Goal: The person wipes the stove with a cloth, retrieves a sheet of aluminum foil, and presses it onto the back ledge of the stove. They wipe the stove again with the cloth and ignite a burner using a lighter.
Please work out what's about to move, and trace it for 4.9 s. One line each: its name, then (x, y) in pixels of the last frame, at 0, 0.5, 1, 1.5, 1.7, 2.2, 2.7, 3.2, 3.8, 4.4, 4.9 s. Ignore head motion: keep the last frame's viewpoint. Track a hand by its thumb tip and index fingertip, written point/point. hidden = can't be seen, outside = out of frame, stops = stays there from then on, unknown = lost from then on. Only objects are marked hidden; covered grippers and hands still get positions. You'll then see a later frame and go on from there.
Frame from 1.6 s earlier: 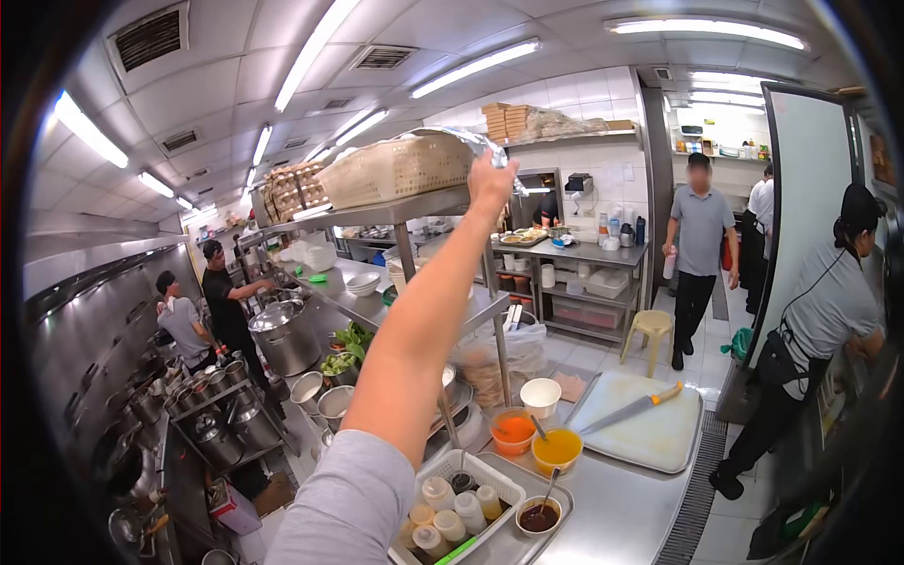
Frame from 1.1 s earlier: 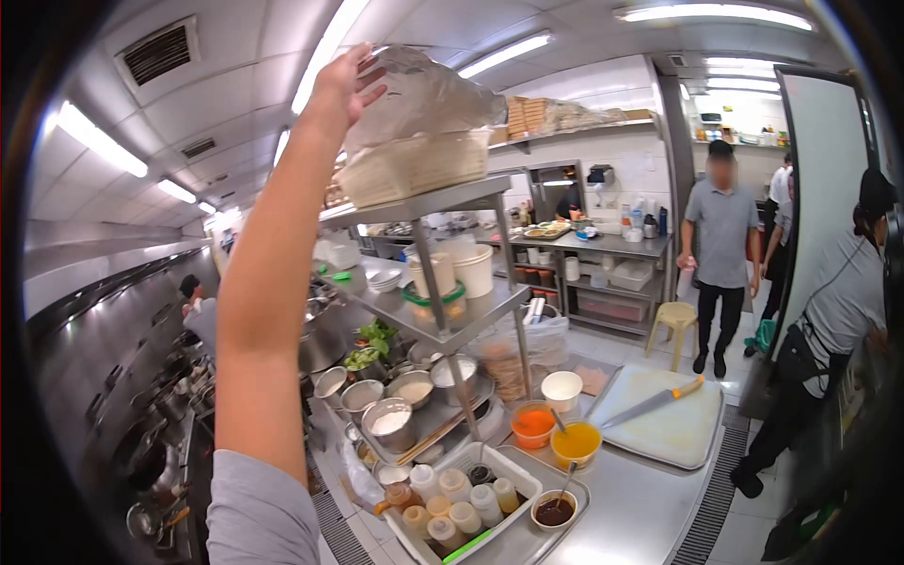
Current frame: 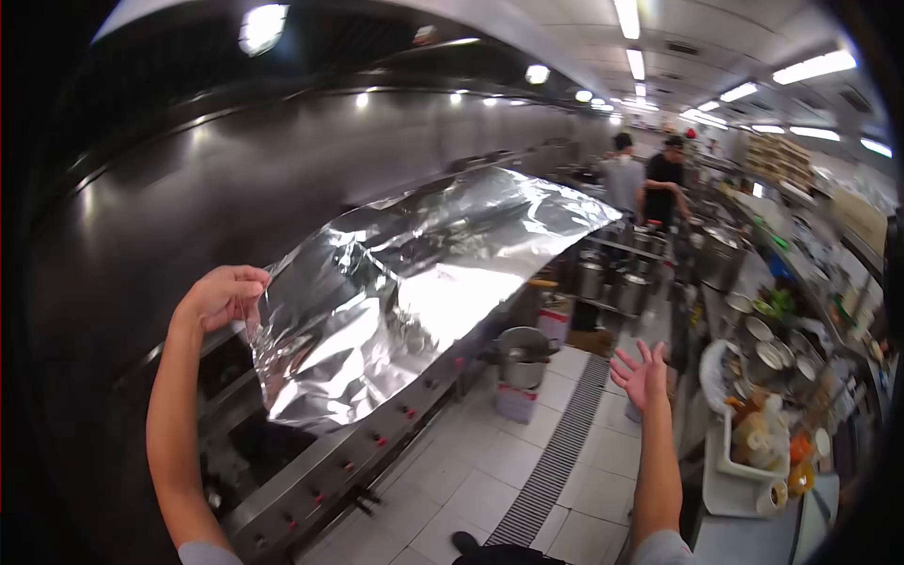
aluminum foil sheet: (417, 282) (215, 369) (142, 423) (161, 447) (163, 433) (194, 402) (198, 397) (203, 416) (202, 414) (188, 398) (140, 322)
left hand: (258, 281)/(265, 275) (97, 404)/(98, 400) unknown
right hand: (662, 339)/(638, 337) (440, 244)/(417, 242) (233, 347)/(244, 321) (253, 368)/(253, 364) (256, 357)/(256, 353) (261, 341)/(260, 339) (268, 344)/(270, 339) (287, 363)/(295, 356) (289, 356)/(294, 354) (269, 342)/(271, 340) (229, 265)/(231, 257)

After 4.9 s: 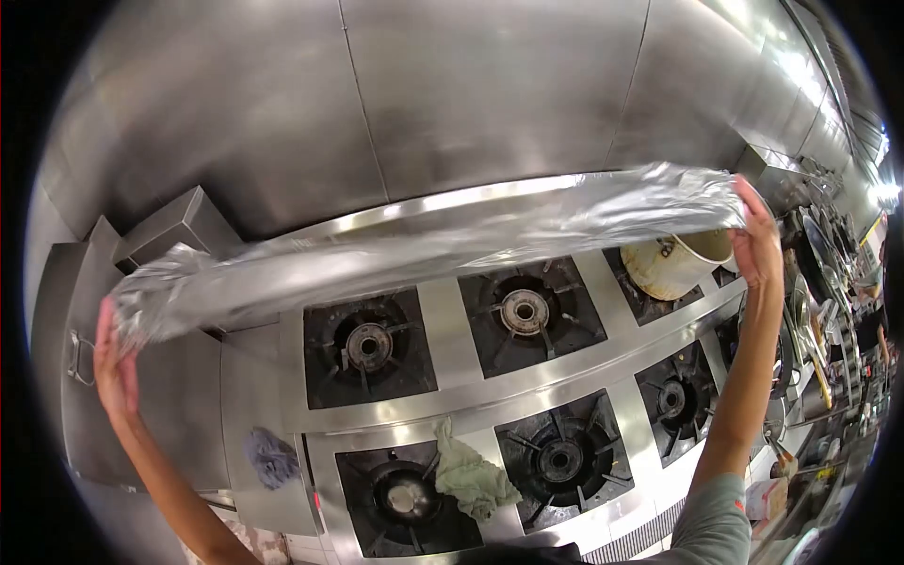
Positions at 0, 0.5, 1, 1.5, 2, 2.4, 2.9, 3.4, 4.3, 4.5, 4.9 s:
aluminum foil sheet: (431, 247) (419, 185) (417, 207) (418, 209) (442, 229) (445, 229) (412, 234) (436, 245) (448, 241) (449, 248) (445, 238)
left hand: (118, 336)/(117, 303) (206, 297)/(205, 284) (263, 286)/(263, 279) (281, 276)/(276, 273) (284, 276)/(279, 274) (282, 276)/(278, 275) (288, 275)/(283, 274) (288, 274)/(283, 274) (309, 280)/(297, 285) (320, 281)/(311, 282) (375, 281)/(372, 264)
right hand: (737, 205)/(731, 181) (620, 215)/(614, 207) (601, 218)/(597, 213) (590, 217)/(589, 214) (578, 217)/(578, 215) (574, 216)/(575, 214) (582, 217)/(585, 214) (578, 215)/(578, 214) (560, 224)/(564, 213) (562, 225)/(564, 218) (556, 236)/(554, 227)

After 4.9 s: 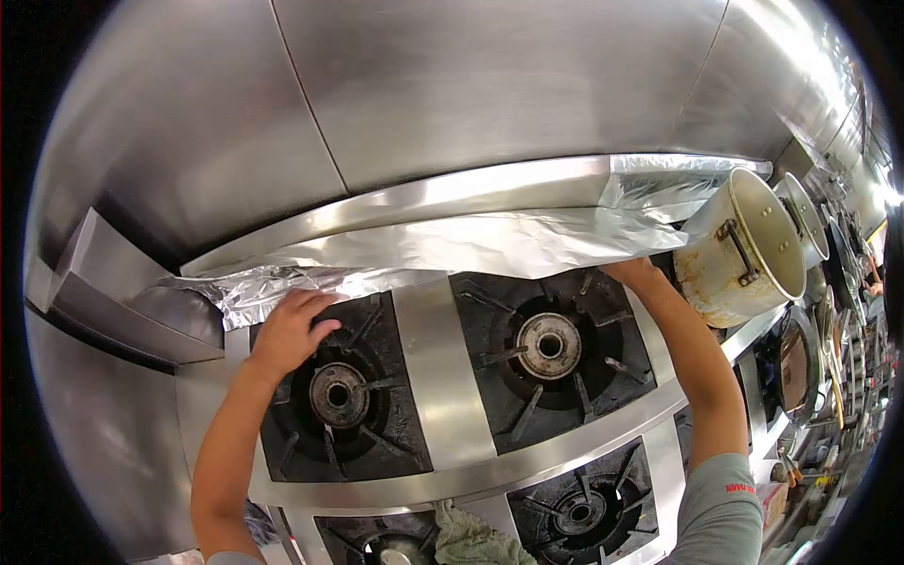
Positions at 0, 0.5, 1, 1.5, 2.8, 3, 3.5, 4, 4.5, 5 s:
aluminum foil sheet: (438, 249) (445, 241) (444, 247) (436, 249) (429, 200) (429, 200) (421, 208) (394, 210) (401, 219) (391, 209)
left hand: (334, 322)/(328, 295) (395, 310)/(391, 273) (406, 304)/(399, 265) (222, 299)/(214, 293) (179, 250)/(179, 244) (177, 252)/(176, 246) (180, 255)/(174, 249) (229, 246)/(223, 230) (248, 249)/(242, 227) (223, 231)/(212, 206)
right hand: (595, 241)/(592, 228) (567, 213)/(574, 214) (556, 244)/(549, 236) (641, 218)/(643, 209) (650, 138)/(655, 132) (643, 140)/(641, 137) (637, 138)/(658, 138) (590, 165)/(582, 143) (563, 172)/(546, 146) (557, 149)/(552, 118)

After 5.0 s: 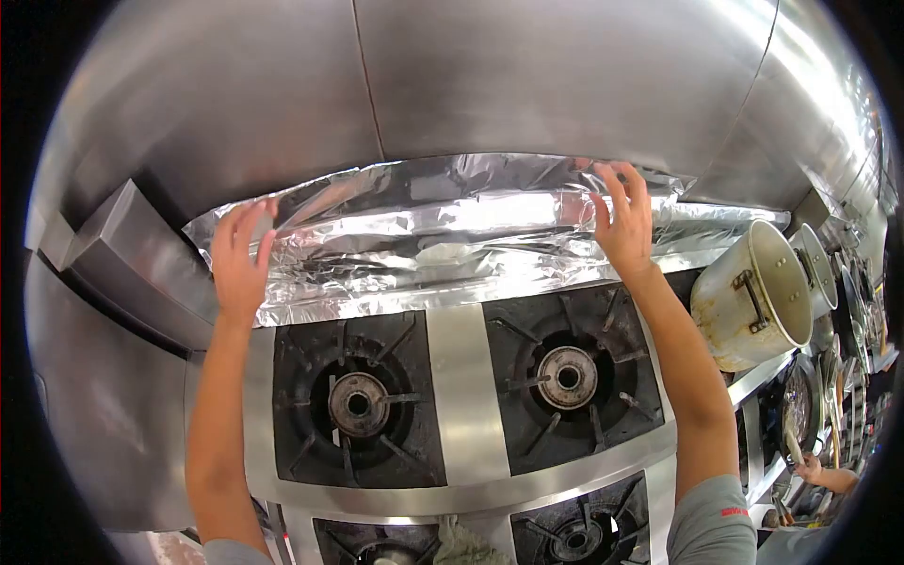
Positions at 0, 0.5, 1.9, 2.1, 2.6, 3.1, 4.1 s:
aluminum foil sheet: (445, 234) (442, 245) (438, 249) (429, 252) (413, 257) (457, 245) (474, 245)
left hand: (270, 230)/(264, 203) (290, 209)/(286, 204) (330, 238)/(326, 223) (333, 235)/(327, 224) (277, 253)/(262, 236) (268, 244)/(264, 237) (259, 249)/(251, 232)
right hand: (598, 194)/(599, 166) (575, 175)/(571, 169) (539, 215)/(539, 197) (538, 214)/(538, 198) (536, 212)/(535, 198) (544, 218)/(547, 194) (635, 213)/(642, 195)

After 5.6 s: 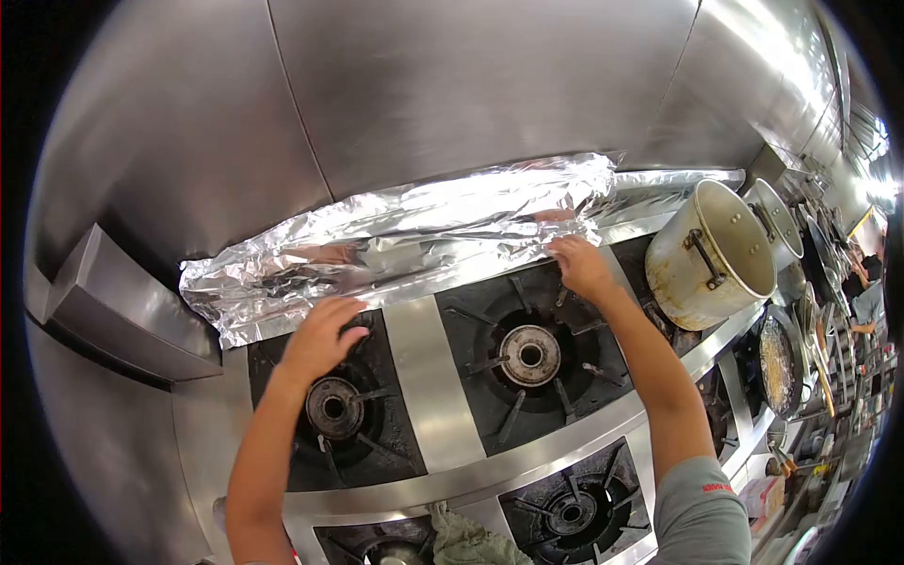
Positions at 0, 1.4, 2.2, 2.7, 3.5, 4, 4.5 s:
blue-gray cloth: (220, 511) (220, 511) (220, 511) (220, 511) (292, 547) (313, 536) (330, 549)
aluminum foil sheet: (410, 243) (396, 246) (397, 245) (374, 253) stops
left hand: (363, 329)/(361, 303) (523, 287)/(510, 254) (374, 308)/(366, 294) (271, 434)/(262, 418) (262, 536)/(246, 527) (309, 536)/(293, 524) (280, 540)/(273, 525)
right hand: (558, 253)/(553, 244) (553, 247)/(548, 241) (483, 276)/(479, 271) (502, 435)/(493, 430) outside/(325, 543) (352, 559)/(317, 533) (353, 542)/(347, 502)

